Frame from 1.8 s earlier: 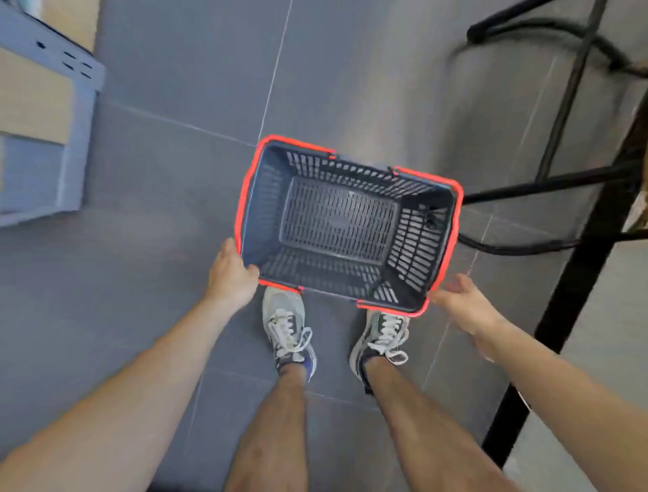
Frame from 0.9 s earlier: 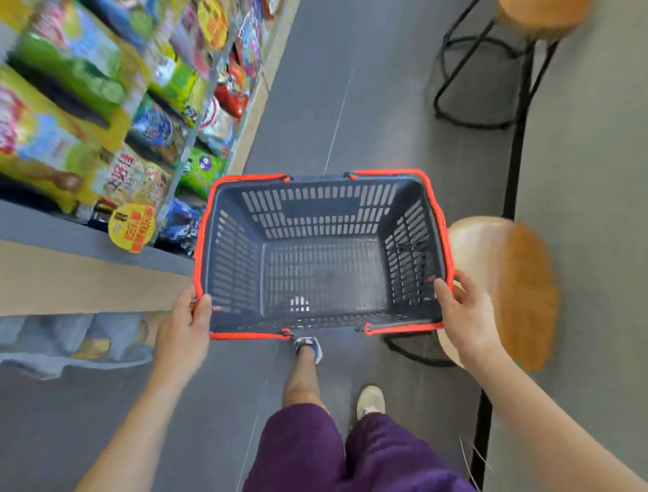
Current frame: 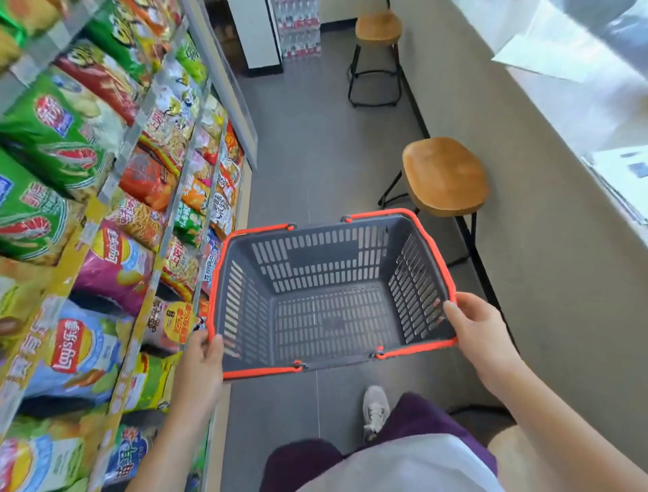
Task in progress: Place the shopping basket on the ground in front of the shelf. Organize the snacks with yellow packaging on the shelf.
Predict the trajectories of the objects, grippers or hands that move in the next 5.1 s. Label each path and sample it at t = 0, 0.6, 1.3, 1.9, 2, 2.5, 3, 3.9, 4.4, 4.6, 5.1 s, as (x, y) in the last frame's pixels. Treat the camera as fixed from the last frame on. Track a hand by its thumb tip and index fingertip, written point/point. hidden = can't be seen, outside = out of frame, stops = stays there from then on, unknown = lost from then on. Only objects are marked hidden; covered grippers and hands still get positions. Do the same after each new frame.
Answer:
gray shopping basket with red handles: (332, 296) (290, 86) outside outside outside (246, 27) (262, 117) (247, 68) (247, 68) (247, 68) hidden
left hand: (216, 332)/(224, 332) (225, 158)/(228, 163) (257, 85)/(253, 90) (262, 91)/(263, 91) (261, 93)/(260, 96) (270, 107)/(267, 107) (282, 168)/(281, 171) (258, 124)/(254, 119) outside outside outside
right hand: (445, 303)/(435, 300) (384, 153)/(377, 152) (367, 61)/(365, 56) (317, 21)/(314, 21) (308, 22)/(307, 22) (274, 54)/(270, 56) (279, 123)/(277, 129) (262, 96)/(258, 99) outside outside outside

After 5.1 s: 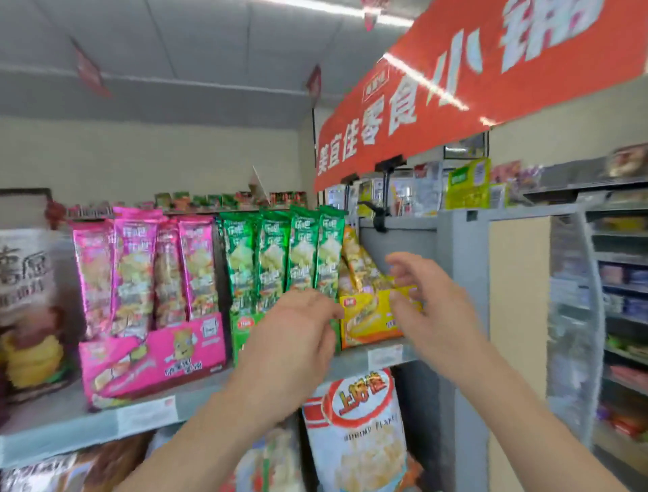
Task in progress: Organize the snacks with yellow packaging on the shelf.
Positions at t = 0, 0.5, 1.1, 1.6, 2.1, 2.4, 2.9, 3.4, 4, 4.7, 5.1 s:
long yellow snack pack: (376, 276) (376, 276) (354, 268) (356, 244) (455, 258) (412, 323) (375, 417) outside outside outside outside
left hand: (322, 329)/(336, 321) (340, 320)/(333, 304) (329, 309)/(322, 309) (366, 297)/(344, 302) (396, 340)/(386, 306) (423, 423)/(390, 332) outside/(355, 434) outside outside (368, 361)/(385, 372) (400, 364)/(410, 386)
right hand: (392, 295)/(382, 258) (355, 283)/(359, 270) (361, 275)/(355, 269) (351, 265)/(363, 263) (423, 288)/(424, 252) (424, 297)/(394, 290) (371, 371)/(362, 363) (445, 395)/(398, 413) (494, 401)/(438, 405) outside/(406, 481) outside

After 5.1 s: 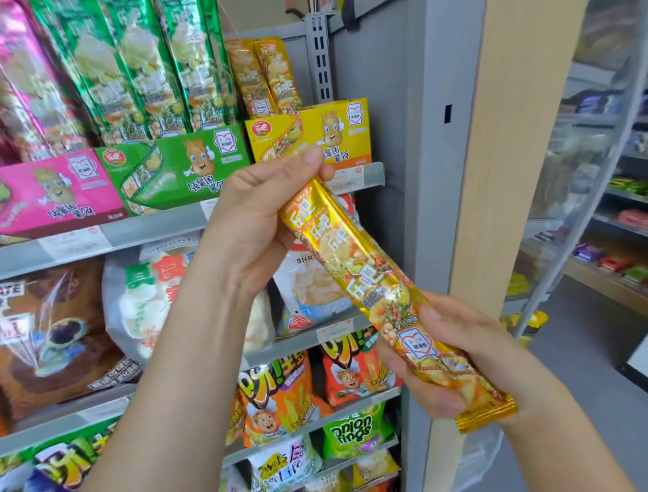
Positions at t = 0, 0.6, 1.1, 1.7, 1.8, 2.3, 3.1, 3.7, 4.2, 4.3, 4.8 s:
long yellow snack pack: (387, 302) (380, 238) (390, 240) (413, 234) (415, 233) (387, 240) (353, 192) outside (323, 50) (323, 55) (325, 59)
left hand: (321, 154)/(334, 182) (244, 221)/(258, 217) (313, 274)/(304, 240) (398, 285)/(390, 252) (399, 281)/(392, 256) (345, 286)/(319, 235) (344, 127)/(316, 73) outside (330, 39)/outside (327, 40)/outside (324, 38)/(293, 1)
right hand: (409, 313)/(359, 308) (490, 213)/(461, 202) (506, 181)/(480, 198) (490, 187)/(443, 189) (486, 181)/(447, 190) (484, 233)/(472, 215) (354, 283)/(354, 221) (320, 107)/(324, 69) (317, 128)/(318, 108) (317, 132)/(318, 110) (329, 145)/(318, 107)

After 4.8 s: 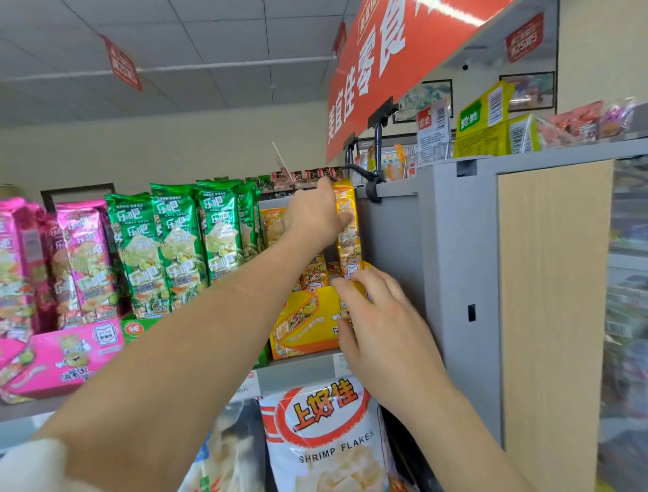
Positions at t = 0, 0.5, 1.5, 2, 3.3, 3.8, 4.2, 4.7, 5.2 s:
long yellow snack pack: (315, 272) (310, 257) (273, 183) (273, 469) outside outside (355, 481) outside outside
left hand: (349, 211)/(324, 182) (336, 251)/(308, 221) (305, 304)/(294, 285) (319, 363)/(347, 344) unknown
right hand: (345, 321)/(337, 283) (339, 308)/(341, 284) (308, 208)/(309, 196) (342, 390)/(334, 357) outside outside outside outside/(438, 403) (394, 477)/(380, 416)

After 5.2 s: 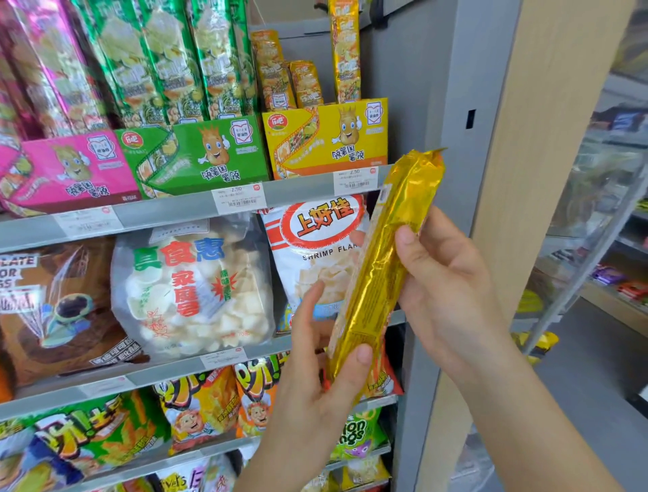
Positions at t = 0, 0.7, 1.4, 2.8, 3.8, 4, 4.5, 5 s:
long yellow snack pack: (383, 269) (394, 270) (384, 262) (350, 36) (352, 54) stops
long yellow snack pack: (306, 84) (306, 84) (306, 84) (306, 84) (309, 13) outside (355, 124) (370, 231)
left hand: (369, 352)/(340, 283) (374, 361)/(362, 304) (373, 334)/(364, 300) (363, 43)/(335, 27) (330, 56)/(298, 11) outside (354, 157)/(325, 137) (389, 252)/(375, 239)
right hand: (392, 224)/(379, 200) (397, 236)/(377, 211) (375, 267)/(368, 213) (336, 119)/(342, 102) (343, 143)/(348, 92) (347, 113)/(365, 56) (401, 208)/(354, 216) (411, 269)/(365, 292)

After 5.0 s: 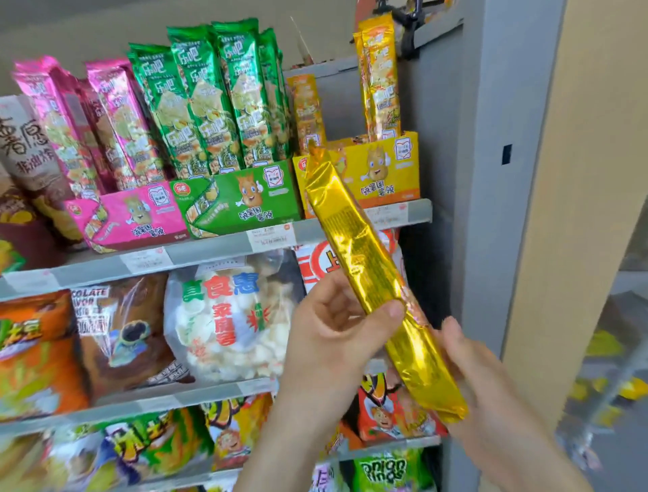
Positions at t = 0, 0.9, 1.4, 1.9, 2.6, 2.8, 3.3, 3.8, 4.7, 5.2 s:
long yellow snack pack: (383, 289) (122, 371) (73, 386) (128, 361) (134, 351) (158, 340) (255, 202) outside (385, 83) (378, 76)
left hand: (409, 306)/(395, 289) (76, 291)/(138, 287) (96, 270)/(114, 277) (136, 278)/(144, 251) (121, 255)/(144, 242) (142, 249)/(150, 228) (255, 172)/(180, 95) outside (397, 100)/(359, 114) (340, 97)/(330, 109)
right hand: (430, 329)/(385, 344) (205, 489)/(243, 397) (184, 444)/(223, 386) (215, 425)/(241, 383) (200, 420)/(232, 374) (232, 417)/(265, 371) (328, 300)/(363, 267) (377, 167)/(396, 120) (376, 181)/(402, 127) (379, 195)/(388, 133)

